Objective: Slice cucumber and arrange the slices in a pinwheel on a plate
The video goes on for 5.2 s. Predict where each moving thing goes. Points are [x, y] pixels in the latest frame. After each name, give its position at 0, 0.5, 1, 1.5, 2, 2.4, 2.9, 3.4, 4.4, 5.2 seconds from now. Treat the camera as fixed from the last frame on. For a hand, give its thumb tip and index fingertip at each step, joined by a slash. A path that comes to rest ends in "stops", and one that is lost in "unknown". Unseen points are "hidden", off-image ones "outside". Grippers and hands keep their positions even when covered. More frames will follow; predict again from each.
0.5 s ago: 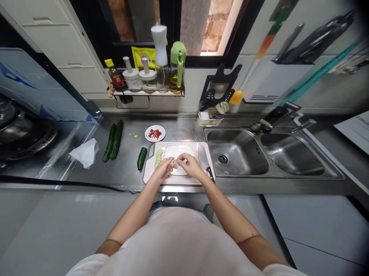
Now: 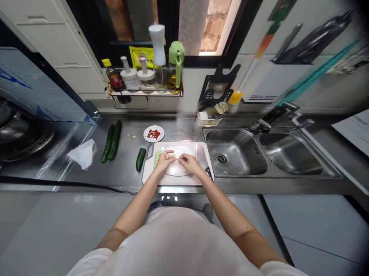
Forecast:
thin cucumber slice: [176, 159] [177, 156] [177, 155] [177, 154] [176, 152] stops
left hand: [176, 158]/[174, 152] [175, 155]/[176, 151] [175, 154]/[178, 152] [177, 154]/[177, 153] [177, 152]/[177, 151] [177, 150]/[177, 149] [177, 150]/[177, 148] [176, 149]/[177, 148] [154, 165]/[152, 165] [157, 171]/[153, 170]
right hand: [180, 159]/[178, 161] [181, 157]/[180, 158] [180, 158]/[178, 157] [179, 159]/[178, 156] [179, 157]/[178, 154] [179, 154]/[179, 152] [179, 155]/[178, 152] [179, 154]/[178, 152] [181, 155]/[179, 151] [185, 166]/[184, 162]

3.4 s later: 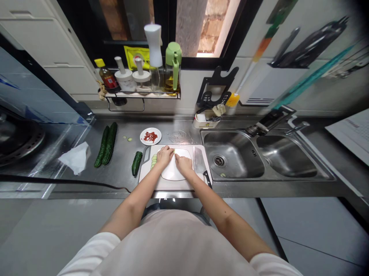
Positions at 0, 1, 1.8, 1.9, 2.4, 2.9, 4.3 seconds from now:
thin cucumber slice: hidden [153, 175] [153, 175] [152, 174] [160, 172] [167, 169] [175, 157]
left hand: [174, 152]/[174, 151] [150, 169]/[148, 169] [153, 175]/[150, 174] [153, 176]/[150, 174] [161, 171]/[156, 170] [168, 168]/[164, 167] [173, 157]/[172, 155]
right hand: [176, 157]/[176, 155] [178, 159]/[176, 154] [182, 170]/[181, 166] [182, 171]/[181, 166] [179, 169]/[177, 166] [170, 167]/[169, 169] [180, 155]/[178, 157]

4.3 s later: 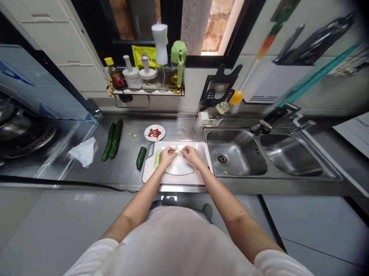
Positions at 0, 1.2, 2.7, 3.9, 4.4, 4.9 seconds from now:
left hand: [177, 153]/[175, 151] [176, 150]/[175, 149] [178, 148]/[174, 149] [177, 149]/[175, 149] [163, 160]/[161, 160] [159, 168]/[157, 166]
right hand: [183, 151]/[182, 152] [182, 147]/[181, 148] [184, 148]/[185, 148] [188, 156]/[187, 156] [187, 167]/[185, 167] [187, 171]/[185, 171]

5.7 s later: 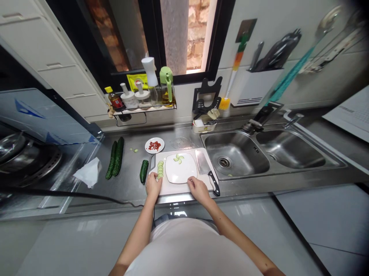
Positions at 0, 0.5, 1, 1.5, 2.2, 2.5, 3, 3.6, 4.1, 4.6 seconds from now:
thin cucumber slice: [159, 177] [166, 174] [180, 174] [181, 168] [187, 167] [190, 164] stops
left hand: [160, 177]/[158, 176] [166, 172]/[164, 172] [181, 174]/[179, 172] [177, 164]/[179, 167] [188, 167]/[185, 162] [190, 166]/[189, 160] stops
right hand: [190, 181]/[188, 182] [187, 177]/[186, 177] [180, 176]/[180, 176] [183, 166]/[185, 167] [190, 169]/[188, 170] [192, 166]/[191, 167] [192, 165]/[192, 165] [192, 168]/[191, 167] stops

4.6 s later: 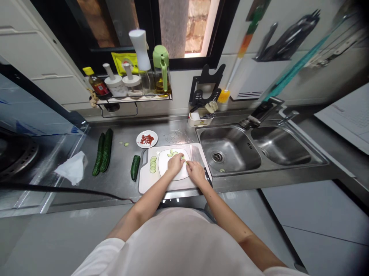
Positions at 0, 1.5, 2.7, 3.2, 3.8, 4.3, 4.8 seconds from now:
thin cucumber slice: hidden hidden [152, 169] [152, 169] [165, 169] [171, 171] [173, 170]
left hand: [184, 159]/[184, 156] [183, 160]/[182, 158] [153, 170]/[149, 170] [152, 170]/[150, 171] [165, 170]/[161, 170] [167, 166]/[171, 170] [172, 170]/[171, 164]
right hand: [187, 165]/[187, 163] [188, 165]/[187, 163] [188, 168]/[186, 166] [190, 170]/[187, 167] [174, 169]/[172, 164] [175, 167]/[174, 169] [176, 167]/[176, 169]

